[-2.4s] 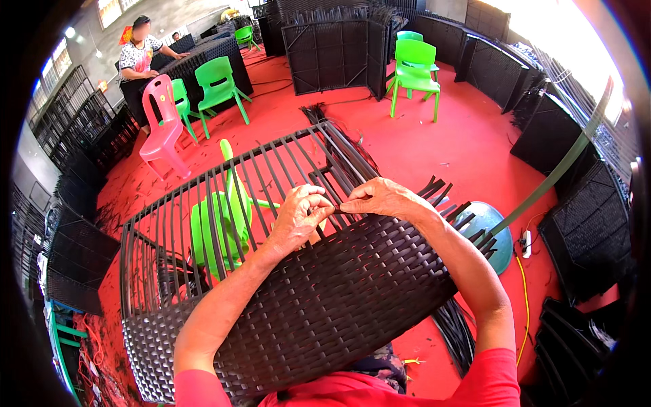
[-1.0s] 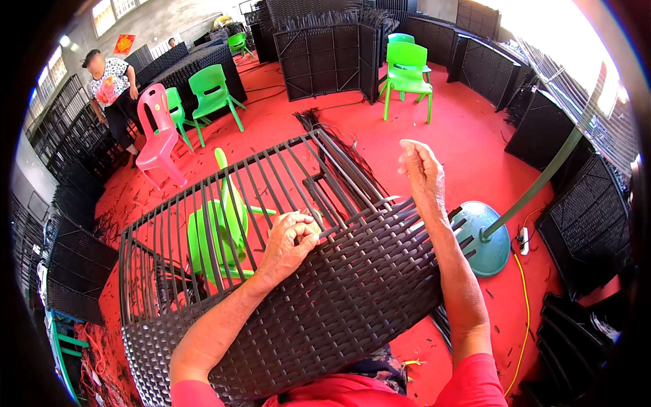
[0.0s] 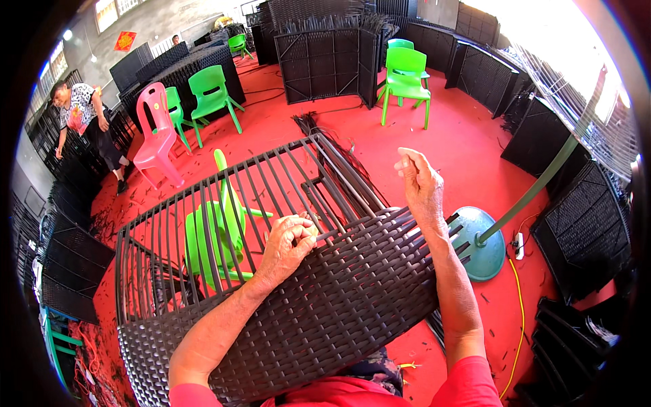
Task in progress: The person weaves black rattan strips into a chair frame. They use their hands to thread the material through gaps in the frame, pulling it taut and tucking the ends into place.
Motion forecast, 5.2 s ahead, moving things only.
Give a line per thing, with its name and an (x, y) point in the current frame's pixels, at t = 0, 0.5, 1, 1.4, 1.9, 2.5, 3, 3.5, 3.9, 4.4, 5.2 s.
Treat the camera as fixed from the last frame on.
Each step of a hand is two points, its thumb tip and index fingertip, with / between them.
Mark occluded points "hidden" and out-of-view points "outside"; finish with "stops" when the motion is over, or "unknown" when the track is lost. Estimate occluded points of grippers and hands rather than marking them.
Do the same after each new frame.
black rattan strip: (346, 228) (327, 230) (310, 230) (320, 226) (311, 229) (297, 242) (267, 250) (295, 248) (259, 255) (236, 264) (216, 273)
left hand: (313, 238)/(309, 242) (312, 232)/(308, 235) (294, 231)/(291, 233) (304, 233)/(303, 228) (302, 228)/(299, 226) (283, 243)/(284, 237) (256, 247)/(256, 247) (278, 253)/(276, 249) (236, 262)/(232, 264) (228, 267)/(228, 265) (208, 269)/(209, 271)
right hand: (405, 158)/(404, 150) (343, 191)/(343, 188) (315, 223)/(320, 225) (327, 219)/(337, 223) (323, 218)/(322, 211) (301, 233)/(311, 230) (272, 245)/(281, 244) (289, 241)/(303, 241) (268, 227)/(270, 224) (240, 264)/(254, 265) (219, 268)/(230, 270)

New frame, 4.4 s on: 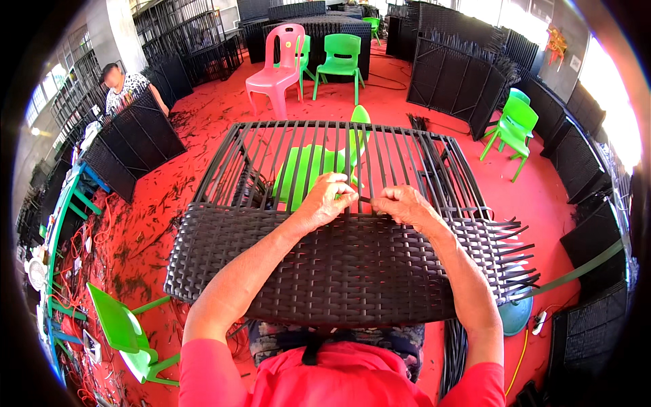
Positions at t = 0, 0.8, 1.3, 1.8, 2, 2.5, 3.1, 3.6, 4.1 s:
black rattan strip: (366, 199) (344, 198) (343, 202) (308, 190) (320, 195) (304, 192) (291, 201) (262, 191) (268, 200)
left hand: (358, 199)/(353, 198) (339, 192)/(334, 194) (332, 203)/(333, 196) (294, 183)/(293, 186) (299, 192)/(300, 191) (286, 181)/(286, 181) (280, 201)/(283, 196) (255, 180)/(256, 185) (259, 199)/(261, 198)
right hand: (377, 200)/(381, 208) (354, 194)/(357, 202) (350, 197)/(358, 202) (321, 189)/(324, 194) (326, 189)/(332, 198) (313, 184)/(314, 179) (296, 195)/(304, 196) (271, 190)/(279, 198) (270, 197)/(279, 203)

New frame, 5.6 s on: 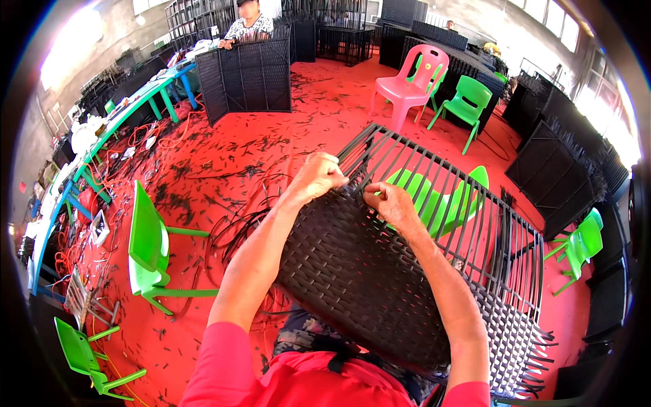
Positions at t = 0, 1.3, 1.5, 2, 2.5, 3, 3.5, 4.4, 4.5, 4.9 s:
black rattan strip: (357, 188) (340, 181) (325, 161) (326, 182) (320, 180) (276, 157) (276, 156) (296, 169) (381, 194) (446, 226)
left hand: (345, 182)/(341, 178) (327, 164)/(321, 166) (312, 143)/(316, 146) (314, 169)/(316, 173) (311, 168)/(313, 173) (172, 108)/(174, 114) (153, 108)/(165, 97) (224, 138)/(232, 138) (195, 131)/(208, 131) (153, 133)/(161, 131)
right hand: (366, 195)/(367, 195) (348, 169)/(349, 175) (331, 158)/(333, 167) (334, 174)/(336, 183) (328, 172)/(332, 180) (368, 183)/(366, 179) (281, 166)/(284, 166) (332, 207)/(333, 171) (467, 199)/(458, 189) (540, 262)/(532, 271)

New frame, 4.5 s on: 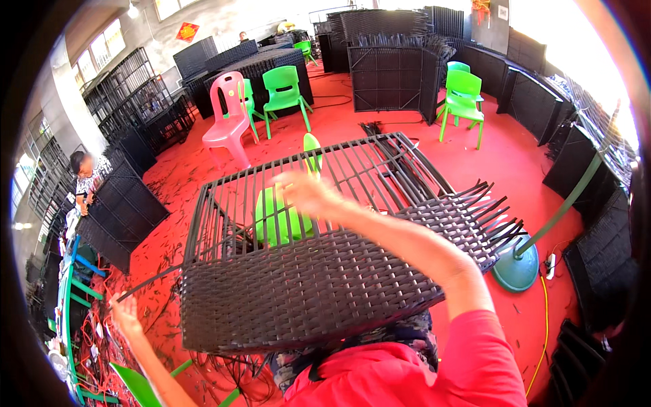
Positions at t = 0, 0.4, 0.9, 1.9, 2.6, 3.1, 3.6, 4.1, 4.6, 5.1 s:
black rattan strip: (234, 234) (301, 218) (310, 218) (333, 241) (360, 239) (370, 235) (324, 247) (309, 254) (311, 246) (300, 245)
left hand: (108, 297)/(115, 290) (89, 320)/(93, 315) (83, 333)/(85, 329) (249, 233)/(248, 230) (379, 219)/(373, 197) (419, 222)/(409, 192) (378, 239)/(366, 206) (318, 256)/(304, 230) (284, 262)/(270, 243) (240, 269)/(230, 256)
right hand: (276, 183)/(269, 181) (421, 147)/(423, 158) (430, 140)/(429, 142) (466, 157)/(465, 157) (475, 167)/(470, 169) (491, 161)/(489, 161) (422, 221)/(423, 200) (422, 219)/(420, 201) (429, 214)/(425, 200) (430, 215)/(426, 199)

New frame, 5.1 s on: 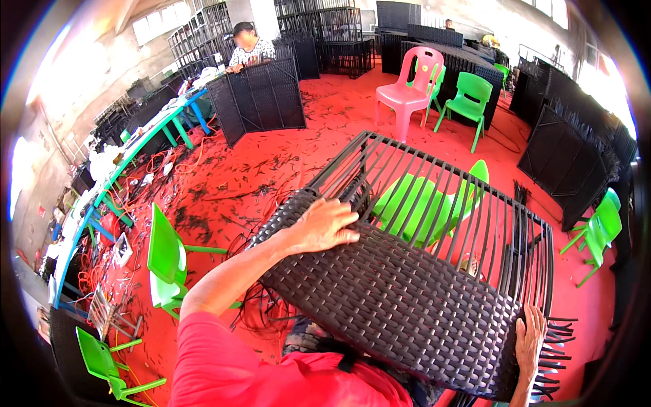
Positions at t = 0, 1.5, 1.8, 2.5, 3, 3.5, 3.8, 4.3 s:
black rattan strip: (399, 241) (394, 244) (393, 245) (430, 249) stops
left hand: (355, 234)/(353, 214) (309, 187)/(306, 190) (309, 180)/(308, 180) (308, 211)/(312, 195) (342, 226)/(346, 204) (346, 234)/(350, 209) (362, 253)/(369, 226) (390, 371)/(415, 339)
right hand: (521, 321)/(530, 305) (522, 323)/(530, 309) (521, 323)/(529, 309) (514, 318)/(525, 303) (522, 322)/(541, 314) (537, 332)/(552, 320) (490, 380)/(497, 366) (445, 365)/(450, 361)

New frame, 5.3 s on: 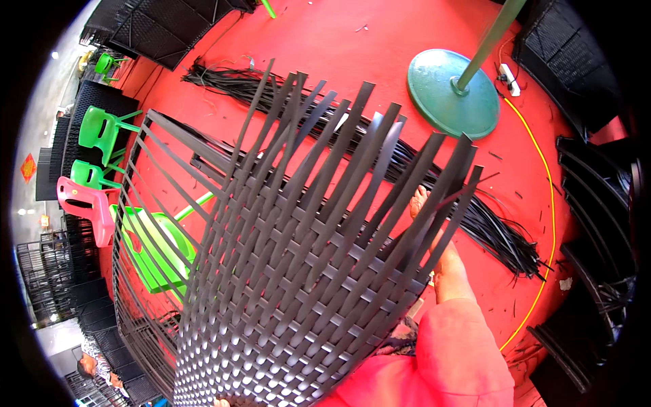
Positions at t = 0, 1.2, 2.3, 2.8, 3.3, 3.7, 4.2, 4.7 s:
black rattan strip: hidden (461, 228) (494, 347) (270, 380) (384, 181) (399, 378) (267, 368) (268, 406)
left hand: outside outside/(245, 403) (441, 395)/(453, 340) (126, 384)/(159, 374) (214, 363)/(202, 338) (314, 368)/(308, 364) (198, 364)/(175, 352) (254, 398)/(233, 386)
right hand: (408, 193)/(408, 186) (439, 204)/(436, 202) (550, 331)/(534, 321) (456, 341)/(452, 342) (511, 238)/(501, 237) (479, 383)/(474, 368) (413, 360)/(402, 344) outside/(284, 406)

